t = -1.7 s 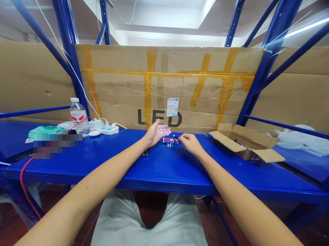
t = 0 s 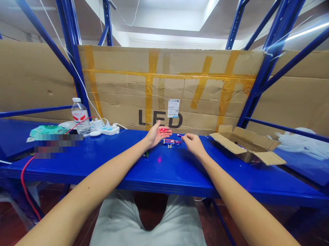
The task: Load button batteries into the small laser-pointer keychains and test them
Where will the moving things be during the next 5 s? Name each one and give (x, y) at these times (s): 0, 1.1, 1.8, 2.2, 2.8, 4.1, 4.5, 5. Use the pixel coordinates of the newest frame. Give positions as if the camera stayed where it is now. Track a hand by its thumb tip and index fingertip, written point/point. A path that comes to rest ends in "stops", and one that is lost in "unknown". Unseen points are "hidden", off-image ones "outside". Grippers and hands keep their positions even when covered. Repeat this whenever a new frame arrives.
purple laser-pointer keychain: (180, 136) (181, 136) (179, 140) (174, 140) (173, 133) (170, 139) stops
left hand: (159, 120)/(170, 128) (161, 121)/(171, 129) (160, 120)/(169, 128) (173, 134)/(174, 133) (169, 134)/(170, 134) (166, 137)/(167, 138) (151, 139)/(151, 141) (148, 146)/(149, 147)
right hand: (182, 137)/(184, 142) (182, 137)/(184, 142) (181, 140)/(183, 145) (177, 140)/(180, 146) (178, 133)/(178, 132) (180, 139)/(176, 139) (181, 134)/(176, 135) (154, 152)/(148, 154)

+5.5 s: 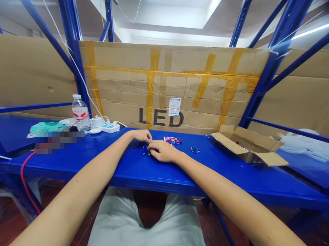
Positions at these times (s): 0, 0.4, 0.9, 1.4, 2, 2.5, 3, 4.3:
green laser-pointer body: (149, 152) (159, 152) (176, 139) (177, 139) (177, 140) (177, 141) (178, 142) (176, 144)
left hand: (150, 144)/(150, 146) (157, 143)/(156, 143) (169, 145)/(170, 147) (169, 145)/(170, 146) (166, 145)/(170, 145) (162, 143)/(166, 146) (161, 145)/(162, 147) (165, 141)/(169, 142)
right hand: (152, 151)/(148, 153) (162, 155)/(163, 155) (179, 141)/(177, 141) (179, 141)/(178, 141) (179, 142)/(179, 141) (177, 145)/(178, 142) (177, 147)/(178, 143) (178, 148)/(175, 144)

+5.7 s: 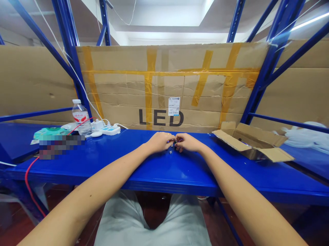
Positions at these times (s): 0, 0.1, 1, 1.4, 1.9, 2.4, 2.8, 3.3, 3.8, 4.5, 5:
green laser-pointer body: (175, 144) (176, 142) (176, 143) (174, 145) (175, 141) (176, 139) stops
silver button battery: (171, 152) (171, 152) (171, 152) (171, 152) (171, 152) (171, 152) (171, 148) (170, 137) hidden hidden hidden
left hand: (173, 142)/(176, 142) (170, 141)/(173, 142) (166, 147)/(166, 148) (174, 140)/(177, 141) (174, 140)/(178, 134) (173, 147)/(172, 144) (170, 147)/(170, 147) (170, 138)/(170, 138) stops
right hand: (176, 146)/(175, 143) (176, 146)/(176, 143) (176, 147)/(176, 144) (173, 146)/(174, 144) (173, 142)/(175, 142) (175, 142)/(176, 141) (175, 141)/(173, 141) (173, 141)/(172, 137) (173, 138)/(174, 140) (172, 139)/(176, 139) (174, 137)/(176, 143)

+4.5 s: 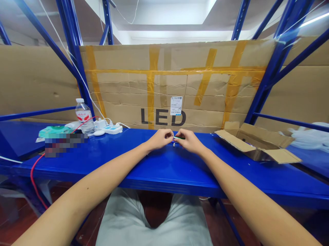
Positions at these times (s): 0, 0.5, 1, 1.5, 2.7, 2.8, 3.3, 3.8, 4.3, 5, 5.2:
left hand: (173, 138)/(173, 140) (173, 138)/(174, 139) (173, 138)/(174, 140) (175, 140)/(175, 140) (174, 138)/(174, 139) (174, 138)/(175, 140) (175, 139)/(176, 141) (178, 138)/(179, 134) (180, 149)/(180, 134) (181, 144)/(173, 129) (181, 145)/(174, 130)
right hand: (174, 139)/(178, 139) (176, 136)/(178, 142) (176, 140)/(176, 140) (176, 139)/(178, 145) (176, 138)/(178, 139) (176, 139)/(176, 141) (177, 140)/(179, 144) (176, 133)/(178, 135) (173, 133)/(175, 137) (193, 148)/(197, 146) (189, 147)/(192, 146)

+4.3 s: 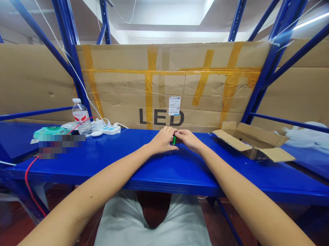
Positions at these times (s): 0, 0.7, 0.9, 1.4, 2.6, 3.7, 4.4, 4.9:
green laser-pointer body: (174, 140) (171, 134) (172, 134) (173, 134) (171, 133) (175, 137) (171, 133) (174, 136)
end cap with keychain clasp: hidden (193, 146) (188, 146) (180, 143) (177, 138) (178, 138) (177, 136) (178, 143)
left hand: (178, 149)/(179, 134) (180, 144)/(172, 129) (180, 145)/(173, 130) (177, 142)/(176, 127) (176, 140)/(176, 125) (173, 138)/(176, 138) (171, 130)/(169, 132) (174, 134)/(175, 137)
right hand: (172, 133)/(174, 137) (192, 148)/(195, 146) (187, 146)/(191, 146) (178, 141)/(180, 142) (176, 138)/(179, 138) (180, 137)/(181, 139) (179, 136)/(178, 139) (173, 141)/(174, 142)

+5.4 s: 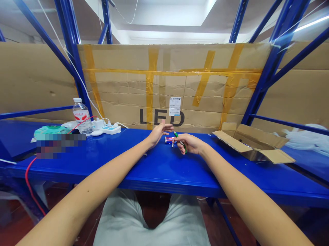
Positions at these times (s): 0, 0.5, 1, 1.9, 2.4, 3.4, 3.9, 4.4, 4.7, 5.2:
end cap with keychain clasp: (185, 146) (186, 151) (187, 150) (186, 150) (186, 150) (187, 149) (190, 148) (191, 149) (191, 149) hidden
left hand: (164, 118)/(174, 126) (155, 115)/(169, 123) (154, 115)/(168, 124) (154, 116)/(168, 124) (154, 116)/(168, 123) (155, 116)/(169, 124) stops
right hand: (174, 139)/(174, 141) (173, 146)/(172, 147) (173, 145)/(172, 146) (173, 145)/(172, 146) (173, 145)/(173, 146) (174, 143)/(175, 145) (176, 141)/(177, 143) (177, 144)/(177, 143) (178, 144)/(179, 144) (179, 145)/(180, 144)

